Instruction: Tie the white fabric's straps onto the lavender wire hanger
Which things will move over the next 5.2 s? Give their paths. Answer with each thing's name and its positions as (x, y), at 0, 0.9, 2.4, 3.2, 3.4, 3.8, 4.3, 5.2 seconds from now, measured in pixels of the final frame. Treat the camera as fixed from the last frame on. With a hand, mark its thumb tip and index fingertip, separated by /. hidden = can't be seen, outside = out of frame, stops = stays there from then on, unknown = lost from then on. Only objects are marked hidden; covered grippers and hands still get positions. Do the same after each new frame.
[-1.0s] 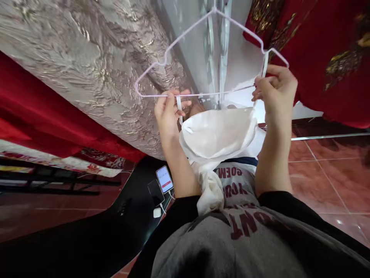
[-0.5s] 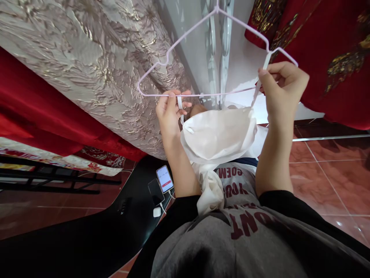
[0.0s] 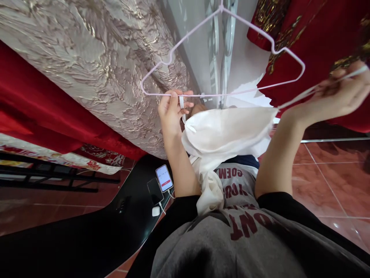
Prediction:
white fabric garment with straps: (225, 139) (218, 138) (220, 139) (225, 138) (224, 138) stops
left hand: (176, 87)/(180, 95) (147, 88)/(130, 82) (167, 71)/(164, 75) (160, 80)/(172, 93) (161, 84)/(171, 93) (166, 84)/(175, 93) (170, 92)/(175, 90) (178, 71)/(176, 66)

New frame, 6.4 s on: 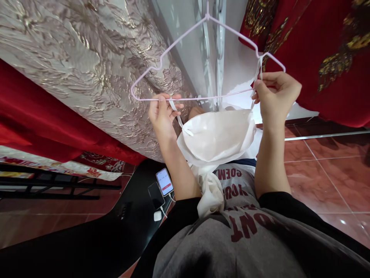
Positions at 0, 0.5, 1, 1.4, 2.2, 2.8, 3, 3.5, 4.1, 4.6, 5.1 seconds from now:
lavender wire hanger: (208, 63) (210, 62) (210, 63) (213, 63) (214, 65) (216, 64) (214, 65) (211, 62) (213, 62) (217, 62) (213, 63)
left hand: (161, 90)/(168, 99) (163, 92)/(168, 100) (165, 92)/(170, 99) (143, 107)/(125, 96) (131, 83)/(137, 70) (161, 63)/(169, 63) (162, 66)/(169, 76) (157, 89)/(168, 99) (157, 89)/(168, 100) (161, 93)/(172, 100) (158, 97)/(163, 98)
right hand: (256, 82)/(256, 78) (268, 53)/(275, 27) (238, 87)/(231, 86) (237, 82)/(232, 84) (236, 86)/(230, 88) (237, 86)/(231, 87) (236, 88)/(229, 88) (230, 92)/(224, 93) (272, 63)/(277, 60) (250, 81)/(249, 69) (221, 100)/(216, 100)

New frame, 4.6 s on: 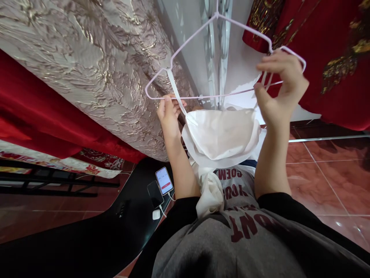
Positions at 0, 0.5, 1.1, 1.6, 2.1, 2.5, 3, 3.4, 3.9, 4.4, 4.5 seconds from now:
lavender wire hanger: (221, 62) (217, 62) (220, 61) (214, 63) (209, 62) (212, 61) (214, 60) (215, 61) (217, 59) (226, 61) (225, 60)
left hand: (164, 91)/(174, 98) (162, 95)/(165, 97) (141, 63)/(122, 49) (167, 94)/(167, 95) (164, 91)/(168, 94) (163, 91)/(167, 94) (165, 91)/(168, 97) (166, 91)/(170, 99) (165, 90)/(171, 99) (149, 109)/(121, 92) (144, 109)/(115, 93)
right hand: (254, 81)/(254, 69) (224, 100)/(218, 100) (226, 100)/(222, 100) (221, 102)/(218, 100) (248, 86)/(249, 78) (261, 79)/(259, 78) (258, 78)/(258, 79) (268, 49)/(260, 55) (302, 56)/(283, 60) (238, 83)/(237, 75) (237, 83)/(238, 74)

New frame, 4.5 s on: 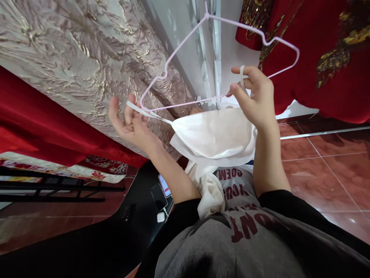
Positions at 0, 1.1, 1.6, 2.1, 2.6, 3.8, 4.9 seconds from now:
lavender wire hanger: (215, 62) (211, 63) (210, 65) (213, 64) (213, 63) (209, 64) (206, 66)
white fabric garment with straps: (213, 141) (216, 142) (224, 139) (222, 138) (220, 141) (217, 141) (216, 141)
left hand: (140, 115)/(111, 101) (150, 96)/(154, 99) (156, 95)/(152, 101) (154, 95)/(155, 101) (157, 94)/(157, 101) (164, 97)/(170, 87) (159, 96)/(165, 97)
right hand: (229, 83)/(229, 74) (226, 90)/(222, 78) (282, 69)/(289, 63) (259, 56)/(269, 51) (247, 68)/(250, 67) (217, 101)/(211, 102) (255, 86)/(259, 71)

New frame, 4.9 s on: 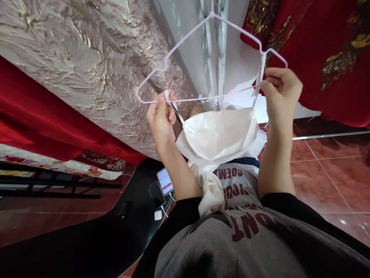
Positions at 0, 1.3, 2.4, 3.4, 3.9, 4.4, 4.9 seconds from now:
lavender wire hanger: (212, 63) (216, 63) (220, 62) (216, 61) (220, 60) (221, 59) (217, 62)
left hand: (162, 92)/(169, 93) (167, 93)/(170, 91) (149, 74)/(161, 75) (148, 89)/(163, 99) (146, 88)/(163, 100) (150, 90)/(168, 101) (174, 89)/(185, 94)
right hand: (260, 86)/(264, 71) (341, 53)/(334, 26) (234, 94)/(224, 97) (274, 72)/(283, 59) (264, 63)/(267, 48) (237, 83)/(230, 82) (217, 105)/(212, 100)

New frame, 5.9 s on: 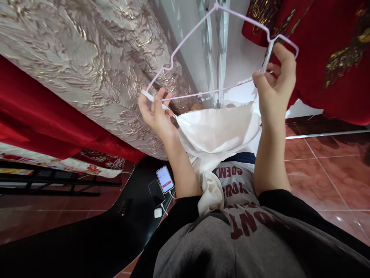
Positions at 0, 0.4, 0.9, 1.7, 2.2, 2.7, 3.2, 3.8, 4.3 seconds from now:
lavender wire hanger: (220, 56) (204, 57) (209, 58) (227, 55) (222, 59) (224, 59) (224, 59) (224, 57) (226, 54)
left hand: (152, 92)/(146, 85) (156, 90)/(142, 83) (157, 96)/(143, 83) (173, 89)/(154, 86) (154, 100)/(135, 89) (140, 96)/(137, 94) (160, 78)/(166, 71) (166, 84)/(160, 87) (145, 94)/(159, 99)
right hand: (250, 75)/(265, 50) (243, 82)/(248, 70) (284, 46)/(300, 12) (255, 75)/(248, 70) (234, 93)/(228, 91) (237, 91)/(233, 89) (233, 92)/(234, 92) (233, 93)/(231, 92) (291, 67)/(304, 49)

